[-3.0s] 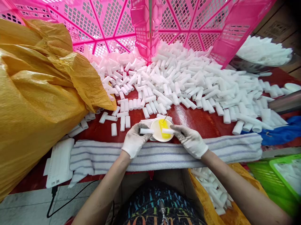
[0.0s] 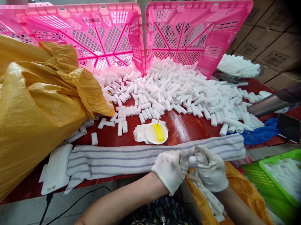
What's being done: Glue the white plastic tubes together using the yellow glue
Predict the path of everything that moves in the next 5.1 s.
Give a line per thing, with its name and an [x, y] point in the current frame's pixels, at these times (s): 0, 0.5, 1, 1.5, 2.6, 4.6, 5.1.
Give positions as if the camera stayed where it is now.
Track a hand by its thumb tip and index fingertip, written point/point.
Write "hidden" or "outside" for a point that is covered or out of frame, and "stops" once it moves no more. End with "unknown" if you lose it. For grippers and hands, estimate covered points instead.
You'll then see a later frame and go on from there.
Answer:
white plastic tube: hidden [117, 125] [129, 135] [128, 131] [142, 143] stops
white plastic tube: hidden hidden hidden [180, 127] hidden [183, 141] [183, 141]
short white plastic tube: hidden hidden hidden hidden [120, 135] [134, 129] [134, 128]
white plastic tube: hidden hidden hidden hidden hidden [170, 111] [169, 129]
left hand: [185, 153]/[184, 157] [122, 131]/[126, 128] [132, 137]/[130, 133] [131, 134]/[129, 128] [126, 136]/[123, 133] [136, 131]/[137, 127] [138, 130]/[135, 126]
right hand: [199, 150]/[195, 157] [184, 113]/[185, 110] unknown

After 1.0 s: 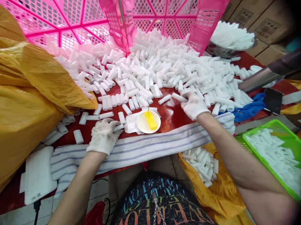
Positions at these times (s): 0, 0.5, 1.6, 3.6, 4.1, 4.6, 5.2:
white plastic tube: [118, 128] [114, 124] [132, 134] stops
white plastic tube: hidden [172, 111] hidden [175, 126] stops
short white plastic tube: hidden hidden [106, 129] [121, 120] [120, 120] [128, 122] [126, 126]
white plastic tube: hidden hidden hidden [160, 95] [159, 115] [154, 118] [155, 123]
left hand: [121, 129]/[118, 125] [117, 127]/[115, 121] [112, 130]/[109, 127] [124, 123]/[126, 118] [125, 122]/[121, 117] [130, 125]/[131, 119] [131, 126]/[128, 121]

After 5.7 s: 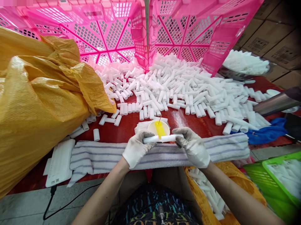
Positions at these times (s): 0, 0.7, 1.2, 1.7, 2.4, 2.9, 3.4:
white plastic tube: [185, 138] [185, 138] [185, 138] [185, 138] [166, 128] [166, 131] [167, 133]
short white plastic tube: [151, 139] [166, 154] [179, 158] hidden hidden hidden hidden
white plastic tube: [172, 137] [174, 155] [187, 158] hidden hidden hidden hidden
short white plastic tube: hidden hidden hidden hidden [127, 129] [135, 129] [139, 130]
left hand: [157, 142]/[153, 136] [167, 142]/[166, 157] [183, 153]/[183, 160] [124, 119]/[120, 113] [130, 130]/[127, 127] [139, 127]/[137, 126] [144, 131]/[141, 126]
right hand: [175, 136]/[174, 133] [175, 147]/[177, 157] [195, 145]/[189, 155] [193, 132]/[191, 129] [172, 127]/[167, 125] [169, 133]/[167, 129] [168, 136]/[166, 129]

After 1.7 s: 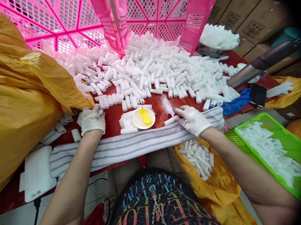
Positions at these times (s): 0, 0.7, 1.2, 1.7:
white plastic tube: [171, 120] [149, 115] [149, 118] [151, 119]
short white plastic tube: hidden [109, 124] [116, 121] [121, 122]
left hand: [104, 114]/[98, 108] [113, 124]/[109, 121] [121, 118]/[119, 118] [126, 122]/[123, 117]
right hand: [175, 114]/[174, 112] [154, 113]/[150, 112] [152, 119]/[150, 115] [152, 122]/[150, 116]

